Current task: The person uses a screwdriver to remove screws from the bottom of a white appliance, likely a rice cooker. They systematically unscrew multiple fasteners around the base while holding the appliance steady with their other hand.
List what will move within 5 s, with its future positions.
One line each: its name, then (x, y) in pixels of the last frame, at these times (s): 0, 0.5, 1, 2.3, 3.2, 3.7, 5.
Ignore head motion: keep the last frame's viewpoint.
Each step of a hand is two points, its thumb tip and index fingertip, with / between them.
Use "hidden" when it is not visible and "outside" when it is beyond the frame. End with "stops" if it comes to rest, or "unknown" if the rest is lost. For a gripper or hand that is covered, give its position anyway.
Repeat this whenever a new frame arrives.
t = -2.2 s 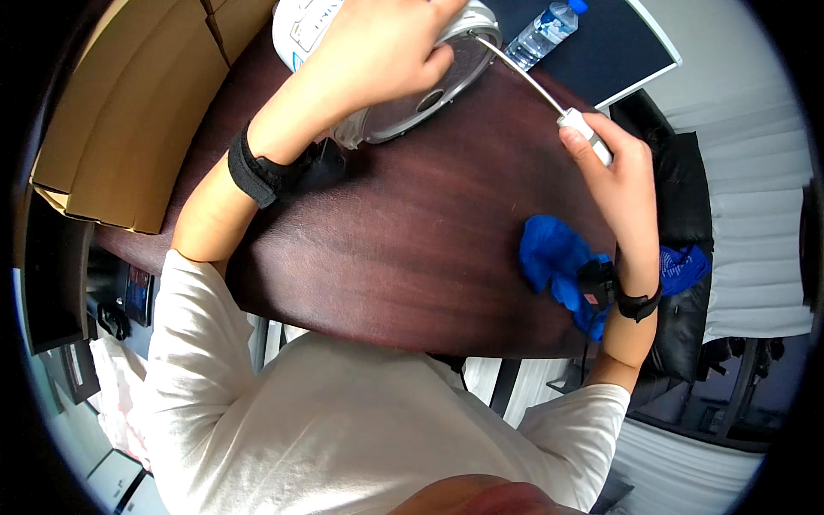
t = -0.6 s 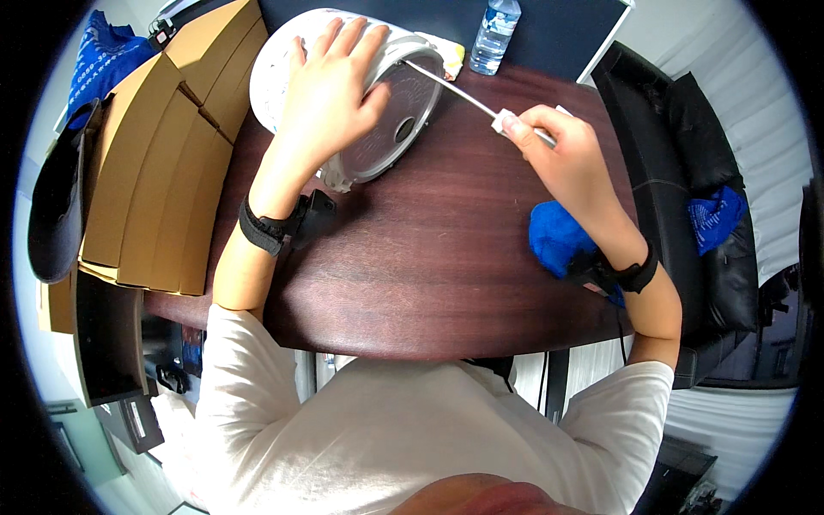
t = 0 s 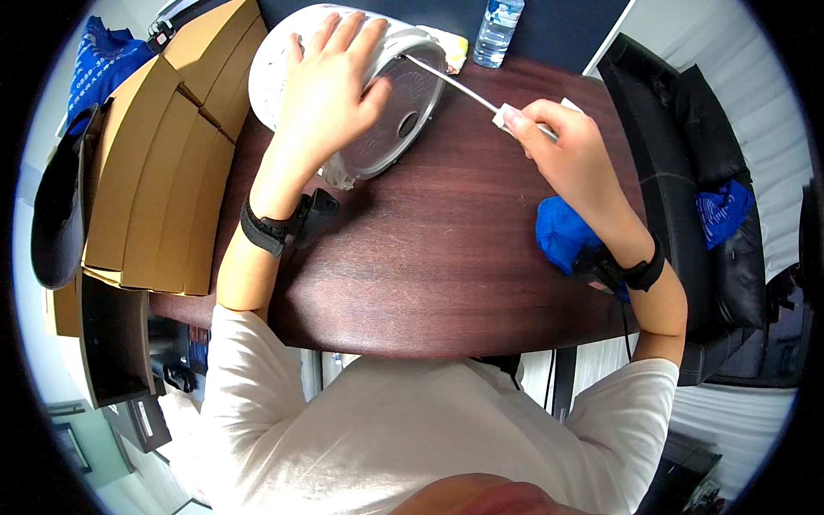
right hand: (505, 117)/(516, 133) (506, 120)/(517, 136) (502, 127)/(524, 135) (508, 120)/(531, 134) (500, 118)/(523, 129) (499, 109)/(514, 148) (497, 128)/(519, 116)

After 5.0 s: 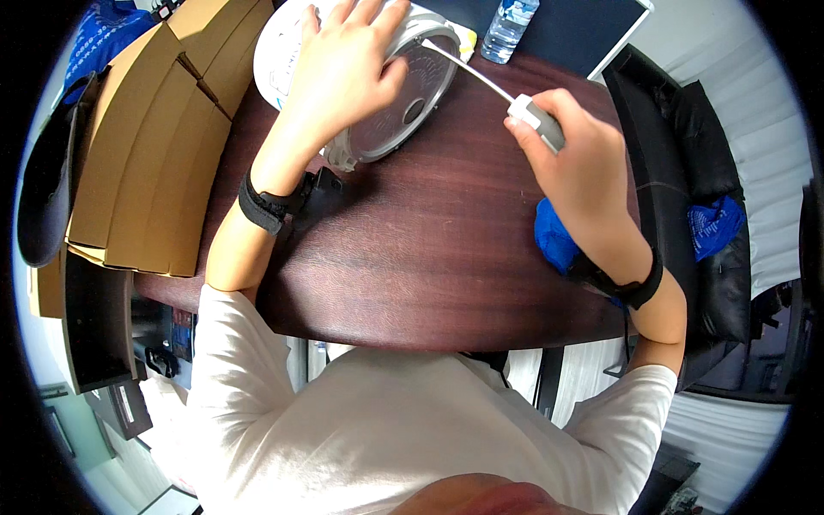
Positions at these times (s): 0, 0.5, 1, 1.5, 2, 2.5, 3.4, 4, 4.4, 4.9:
right hand: (511, 121)/(534, 111) (521, 108)/(533, 119) (519, 112)/(529, 125) (521, 118)/(536, 120) (518, 118)/(535, 117) (519, 107)/(537, 108) (513, 119)/(531, 121) (512, 117)/(527, 121) (510, 107)/(525, 134) (509, 102)/(501, 141)

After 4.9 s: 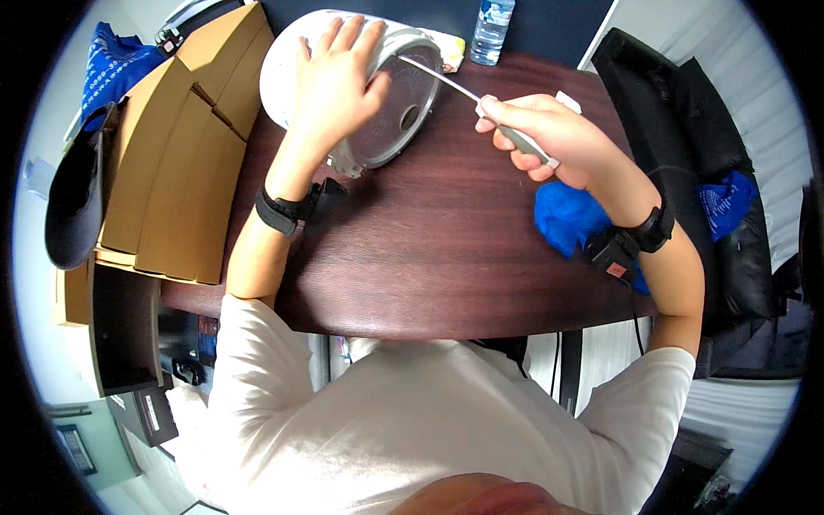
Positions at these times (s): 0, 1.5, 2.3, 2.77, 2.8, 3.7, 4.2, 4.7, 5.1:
white rice cooker: (350, 88) (345, 93) (371, 80) (390, 96) (390, 96) (371, 117) (363, 125) (365, 101) (358, 98)
screwdriver with grey and white handle: (476, 99) (506, 25) (540, 45) (556, 54) (556, 55) (537, 49) (513, 41) (490, 57) (481, 108)
left hand: (377, 71)/(379, 20) (312, 112)/(279, 65) (340, 76)/(303, 46) (362, 105)/(312, 64) (360, 106)/(310, 66) (356, 95)/(335, 46) (338, 117)/(315, 75) (370, 101)/(344, 56) (369, 106)/(358, 40)
right hand: (483, 97)/(485, 134) (508, 27)/(497, 49) (524, 17)/(538, 57) (531, 14)/(526, 41) (531, 14)/(527, 41) (524, 34)/(520, 56) (512, 39)/(505, 57) (500, 67)/(511, 85) (502, 113)/(513, 111)

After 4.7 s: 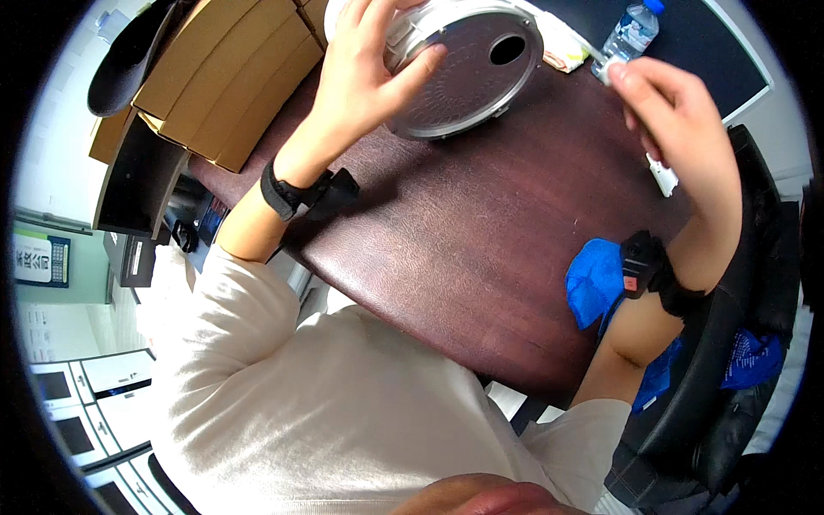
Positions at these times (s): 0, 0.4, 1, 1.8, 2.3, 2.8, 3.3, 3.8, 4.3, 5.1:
white rice cooker: (435, 49) (429, 43) (425, 32) (422, 35) (423, 36) (420, 35) (421, 34) (411, 33) stops
screwdriver with grey and white handle: (601, 59) (563, 112) (616, 104) (592, 100) (593, 104) (594, 100) (589, 89) (586, 90) (557, 123) (584, 127)
left hand: (441, 52)/outside (438, 56)/outside (458, 46)/outside (453, 52)/outside (454, 53)/outside (453, 53)/outside (451, 54)/outside (453, 57)/outside (461, 50)/outside (460, 53)/outside
right hand: (607, 74)/(614, 106) (585, 130)/(601, 135) (635, 128)/(649, 139) (603, 120)/(620, 133) (606, 124)/(620, 140) (611, 113)/(614, 135) (603, 117)/(617, 106) (599, 117)/(601, 126) (581, 133)/(548, 165) (577, 157)/(591, 166)

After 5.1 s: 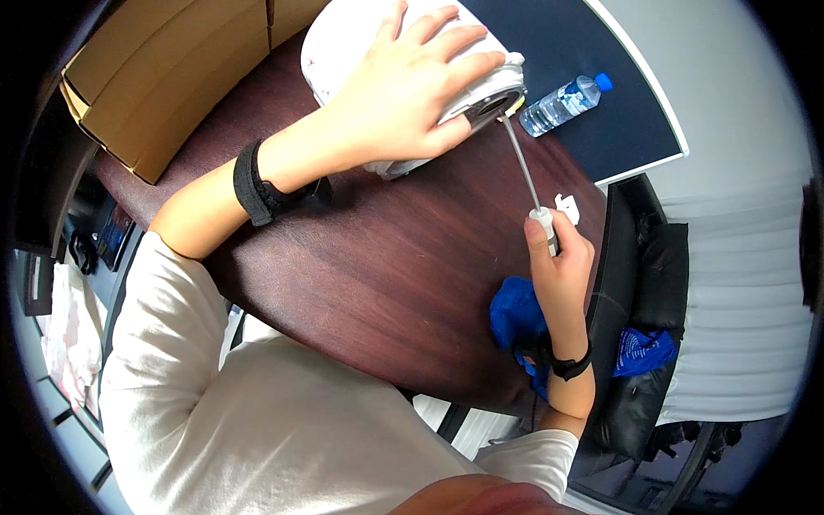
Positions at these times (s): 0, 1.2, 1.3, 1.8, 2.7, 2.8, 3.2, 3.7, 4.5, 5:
screwdriver with grey and white handle: (533, 193) (508, 191) (501, 198) (529, 189) (503, 177) (494, 184) (499, 192) (499, 201) (520, 185) (520, 181)
right hand: (525, 219)/(530, 224) (530, 204)/(489, 235) (522, 209)/(480, 239) (524, 215)/(528, 219) (512, 194)/(482, 207) (512, 199)/(469, 221) (515, 205)/(473, 231) (521, 208)/(477, 248) (517, 209)/(520, 216) (519, 203)/(522, 209)

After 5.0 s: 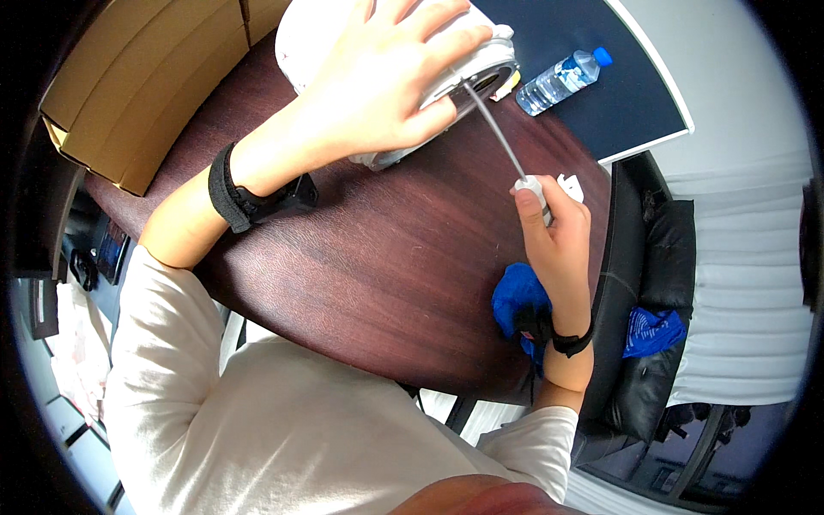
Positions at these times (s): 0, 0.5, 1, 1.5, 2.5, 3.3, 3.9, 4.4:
screwdriver with grey and white handle: (516, 164) (525, 167) (521, 168) (521, 170) (507, 171) (513, 169) (511, 162) (496, 173)
right hand: (516, 188)/(520, 194) (524, 191)/(523, 200) (520, 192)/(520, 203) (520, 193)/(519, 205) (531, 180)/(493, 216) (512, 191)/(513, 198) (508, 183)/(506, 197) (520, 180)/(479, 220)

